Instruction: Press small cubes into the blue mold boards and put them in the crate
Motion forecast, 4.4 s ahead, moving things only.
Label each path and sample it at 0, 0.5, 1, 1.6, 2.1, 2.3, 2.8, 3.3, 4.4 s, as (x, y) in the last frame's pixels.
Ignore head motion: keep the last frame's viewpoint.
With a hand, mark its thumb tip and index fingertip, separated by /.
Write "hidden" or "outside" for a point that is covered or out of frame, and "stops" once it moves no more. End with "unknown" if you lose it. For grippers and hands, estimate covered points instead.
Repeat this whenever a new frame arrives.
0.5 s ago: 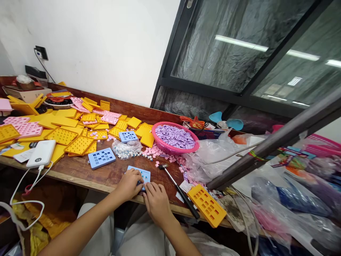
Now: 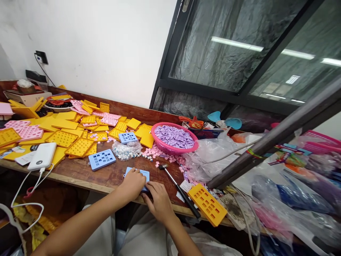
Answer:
light blue mold board: (137, 179) (137, 179) (138, 178) (138, 178) (136, 179) (136, 180) (129, 174) (83, 163) (91, 163)
left hand: (141, 184)/(142, 183) (143, 185)/(142, 184) (142, 182)/(144, 185) (142, 194)/(146, 186) (135, 189)/(136, 167) (134, 192)/(134, 166) (128, 189)/(126, 164) (82, 173)/(77, 157) (110, 162)/(111, 153)
right hand: (145, 193)/(144, 185) (145, 194)/(144, 185) (145, 194)/(145, 184) (146, 193)/(148, 179) (138, 202)/(141, 178) (137, 202)/(139, 179) (140, 199)/(148, 175) (142, 194)/(145, 182) (149, 164)/(147, 164)

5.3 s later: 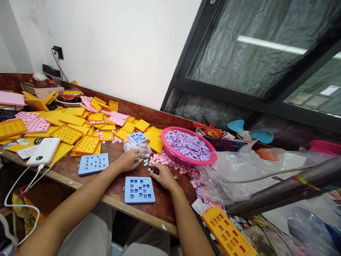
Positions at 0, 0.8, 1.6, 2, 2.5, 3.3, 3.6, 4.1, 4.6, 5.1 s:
left hand: (138, 160)/(141, 159) (138, 164)/(142, 162) (132, 181)/(127, 179) (131, 178)/(136, 177) (128, 181)/(132, 180) (130, 179)/(130, 180) (129, 179)/(130, 180) (128, 178)/(130, 180) (133, 185)/(132, 182) (125, 165)/(126, 165)
right hand: (151, 173)/(149, 166) (148, 170)/(146, 167) (136, 181)/(138, 181) (133, 183)/(135, 181) (134, 180)/(133, 180) (139, 168)/(138, 168) (140, 162)/(140, 161) (141, 177)/(139, 177) (139, 179)/(140, 181) (136, 182)/(139, 183)

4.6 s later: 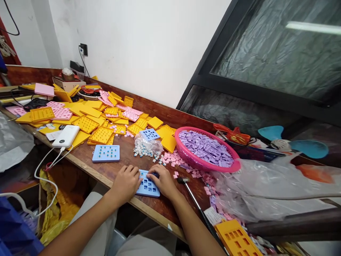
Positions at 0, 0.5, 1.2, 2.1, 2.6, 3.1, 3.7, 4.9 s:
left hand: (142, 178)/(140, 176) (135, 158)/(136, 158) (134, 155)/(134, 154) (139, 175)/(140, 177) (139, 174)/(139, 176) (141, 181)/(141, 179) (134, 153)/(135, 151) (138, 184)/(142, 181)
right hand: (148, 174)/(149, 176) (145, 177)/(147, 178) (142, 156)/(142, 155) (148, 179)/(148, 179) (149, 177)/(149, 178) (147, 179)/(148, 183) (155, 163)/(154, 163) (153, 165)/(151, 164)

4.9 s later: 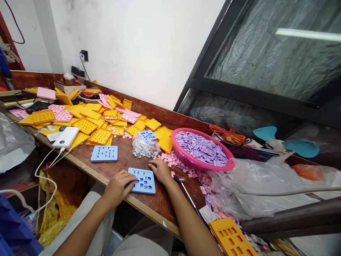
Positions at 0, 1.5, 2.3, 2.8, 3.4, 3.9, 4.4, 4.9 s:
left hand: (134, 182)/(139, 180) (135, 185)/(135, 185) (137, 159)/(140, 157) (142, 162)/(144, 161) (141, 167)/(139, 164) (139, 183)/(137, 179) (134, 185)/(131, 182) (136, 184)/(134, 185)
right hand: (150, 165)/(148, 164) (145, 177)/(148, 177) (150, 170)/(153, 169) (160, 171)/(159, 170) (150, 175)/(151, 171) (147, 179)/(145, 176) (140, 178)/(135, 176) (140, 176)/(138, 177)

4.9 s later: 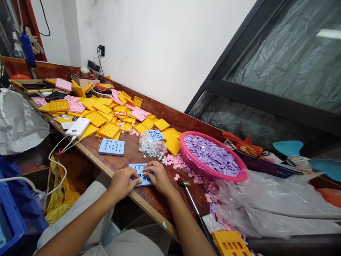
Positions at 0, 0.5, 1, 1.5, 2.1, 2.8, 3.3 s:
left hand: (140, 180)/(138, 180) (137, 180)/(138, 182) (137, 179)/(137, 181) (142, 191)/(141, 189) (144, 145)/(142, 144) (140, 151)/(140, 151) (144, 177)/(139, 175)
right hand: (144, 173)/(142, 173) (144, 174)/(142, 173) (146, 180)/(140, 174) (142, 157)/(144, 155) (165, 162)/(163, 161) (153, 175)/(147, 174) (149, 175)/(145, 172)

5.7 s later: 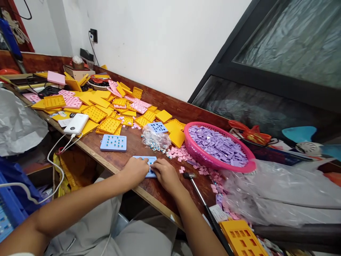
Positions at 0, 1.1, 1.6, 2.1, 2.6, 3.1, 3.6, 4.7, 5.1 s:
left hand: (147, 173)/(146, 170) (148, 155)/(150, 152) (150, 148)/(153, 148) (152, 160)/(158, 161) (150, 174)/(155, 175) (150, 173)/(153, 170) (149, 173)/(152, 171) (149, 172)/(153, 168) (149, 175)/(151, 173)
right hand: (153, 168)/(148, 169) (149, 170)/(146, 163) (156, 151)/(152, 149) (160, 152)/(157, 151) (156, 173)/(155, 174) (158, 175)/(154, 173) (168, 165)/(165, 162) (154, 175)/(152, 171) (152, 174)/(151, 174)

